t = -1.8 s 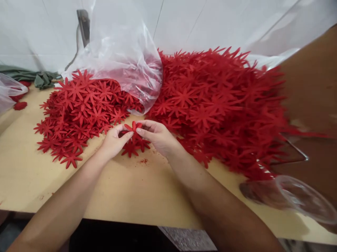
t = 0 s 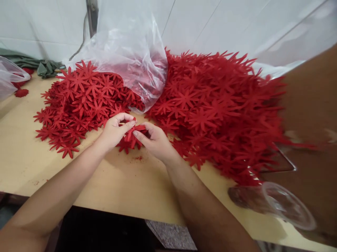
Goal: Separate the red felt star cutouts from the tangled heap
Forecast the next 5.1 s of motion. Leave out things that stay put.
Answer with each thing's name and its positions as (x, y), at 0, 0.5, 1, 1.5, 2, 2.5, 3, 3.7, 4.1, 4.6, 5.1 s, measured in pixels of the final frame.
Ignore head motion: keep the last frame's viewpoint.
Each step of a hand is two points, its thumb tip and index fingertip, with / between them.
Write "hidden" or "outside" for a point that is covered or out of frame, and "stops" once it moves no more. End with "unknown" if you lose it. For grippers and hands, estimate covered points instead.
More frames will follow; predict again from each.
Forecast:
stack of red felt stars: (135, 132) (132, 126) (134, 131) (138, 133) (139, 127) (134, 124) (132, 122) (127, 129) (137, 126) (128, 115) (161, 111)
red felt star cutout: hidden hidden hidden hidden hidden (144, 134) (142, 127) (142, 126) (150, 123) (161, 118) hidden
left hand: (136, 123)/(134, 124) (130, 117)/(127, 119) (137, 124)/(133, 124) (138, 124)/(138, 120) (140, 126)/(144, 124) (129, 118)/(134, 123) (131, 122)/(132, 123) (127, 129)/(130, 129) (140, 131)/(141, 125) (134, 117)/(128, 120) (159, 115)/(161, 118)
right hand: (133, 133)/(133, 134) (140, 126)/(141, 126) (134, 130)/(134, 131) (139, 125)/(141, 135) (139, 129)/(142, 129) (141, 125)/(147, 133) (142, 125)/(145, 125) (142, 125)/(148, 127) (138, 127)/(141, 128) (168, 112)/(168, 116) (187, 108)/(184, 103)

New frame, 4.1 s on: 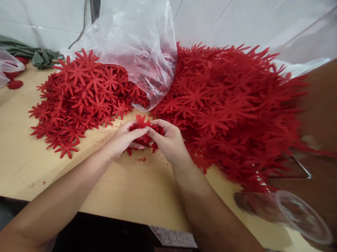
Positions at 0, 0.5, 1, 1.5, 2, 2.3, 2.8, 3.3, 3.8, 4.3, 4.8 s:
stack of red felt stars: (142, 125) (133, 113) (169, 109) (167, 118) (173, 115) (171, 113) (171, 114) (156, 102) (176, 111) (157, 108) (174, 114)
red felt star cutout: (157, 122) (170, 117) hidden hidden hidden hidden hidden hidden hidden hidden hidden
left hand: (145, 131)/(146, 124) (140, 115)/(132, 118) (167, 113)/(168, 117) (171, 122)/(168, 128) (174, 118)/(172, 118) (168, 115)/(167, 114) (168, 113)/(168, 111) (152, 102)/(153, 103) (173, 116)/(172, 113) (157, 112)/(159, 108) (174, 119)/(174, 113)
right hand: (144, 127)/(146, 127) (179, 111)/(177, 115) (201, 107)/(197, 101) (173, 116)/(170, 116) (178, 113)/(180, 123) (171, 118)/(172, 121) (170, 119)/(172, 122) (189, 113)/(191, 115) (178, 115)/(178, 120) (181, 115)/(181, 118) (178, 115)/(173, 117)

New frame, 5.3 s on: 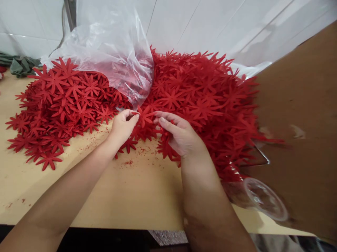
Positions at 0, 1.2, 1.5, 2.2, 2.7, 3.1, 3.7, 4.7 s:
stack of red felt stars: (145, 132) (156, 129) (147, 115) (146, 118) (150, 122) (150, 124) (145, 123) (153, 121)
left hand: (139, 117)/(140, 116) (166, 132)/(160, 126) (149, 118)/(150, 117) (158, 121)/(155, 121) (149, 115)/(147, 122) (153, 116)/(145, 127) (141, 118)/(142, 117) (159, 124)/(154, 120)
right hand: (158, 119)/(156, 115) (180, 103)/(154, 108) (152, 119)/(155, 110) (151, 124)/(152, 117) (156, 118)/(154, 120) (151, 123)/(152, 117) (171, 107)/(168, 116) (161, 113)/(160, 121)

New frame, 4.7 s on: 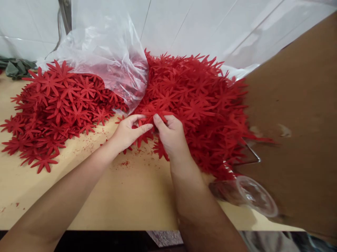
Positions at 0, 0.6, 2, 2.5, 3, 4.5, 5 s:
stack of red felt stars: (148, 122) (149, 123) (153, 126) (151, 127) (146, 124) (146, 126) (149, 124)
left hand: (153, 125)/(149, 121) (149, 123)/(143, 127) (152, 124)/(144, 127) (152, 125)/(146, 124) (146, 123)/(144, 122) (151, 124)/(147, 123) (151, 122)/(148, 120)
right hand: (155, 114)/(155, 122) (153, 114)/(155, 120) (161, 112)/(169, 120) (148, 120)/(151, 121) (172, 110)/(170, 108) (155, 117)/(155, 118) (155, 117)/(156, 121)

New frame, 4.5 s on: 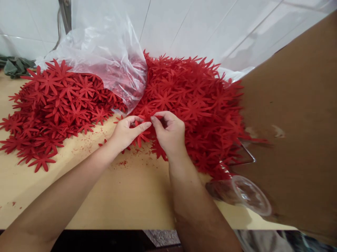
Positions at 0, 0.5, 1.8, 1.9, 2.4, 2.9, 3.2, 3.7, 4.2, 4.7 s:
stack of red felt stars: (144, 126) (147, 124) (145, 125) (146, 124) (146, 127) (142, 126) (134, 117) (136, 124) (148, 116) (139, 121)
left hand: (149, 123)/(145, 123) (149, 122)/(146, 120) (148, 124)/(143, 126) (147, 123)/(141, 126) (141, 125)/(139, 127) (139, 121)/(138, 123) (132, 117)/(132, 119) (134, 116)/(138, 114) (144, 120)/(143, 112) (134, 114)/(135, 116)
right hand: (153, 117)/(153, 118) (153, 117)/(154, 121) (151, 116)/(153, 126) (154, 115)/(153, 124) (164, 111)/(160, 108) (145, 128)/(144, 122) (156, 125)/(151, 122) (133, 128)/(136, 123) (150, 116)/(151, 122) (143, 124)/(150, 124)

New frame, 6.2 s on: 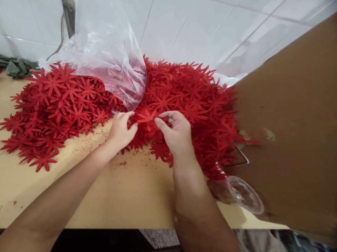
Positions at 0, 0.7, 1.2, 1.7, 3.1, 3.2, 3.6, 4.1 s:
stack of red felt stars: (147, 118) (147, 128) (147, 124) (144, 124) (152, 119) (152, 120) (147, 120) (162, 112)
red felt star cutout: hidden (129, 115) (121, 122) hidden hidden hidden hidden hidden
left hand: (137, 125)/(137, 115) (129, 117)/(130, 116) (150, 126)/(149, 123) (140, 120)/(142, 123) (141, 125)/(142, 118) (149, 124)/(146, 119) (139, 127)/(142, 121) (138, 125)/(141, 123)
right hand: (155, 120)/(159, 118) (150, 126)/(152, 121) (148, 120)/(155, 120) (142, 125)/(146, 125) (159, 115)/(161, 119) (156, 115)/(159, 119) (155, 115)/(158, 118) (166, 111)/(171, 115)

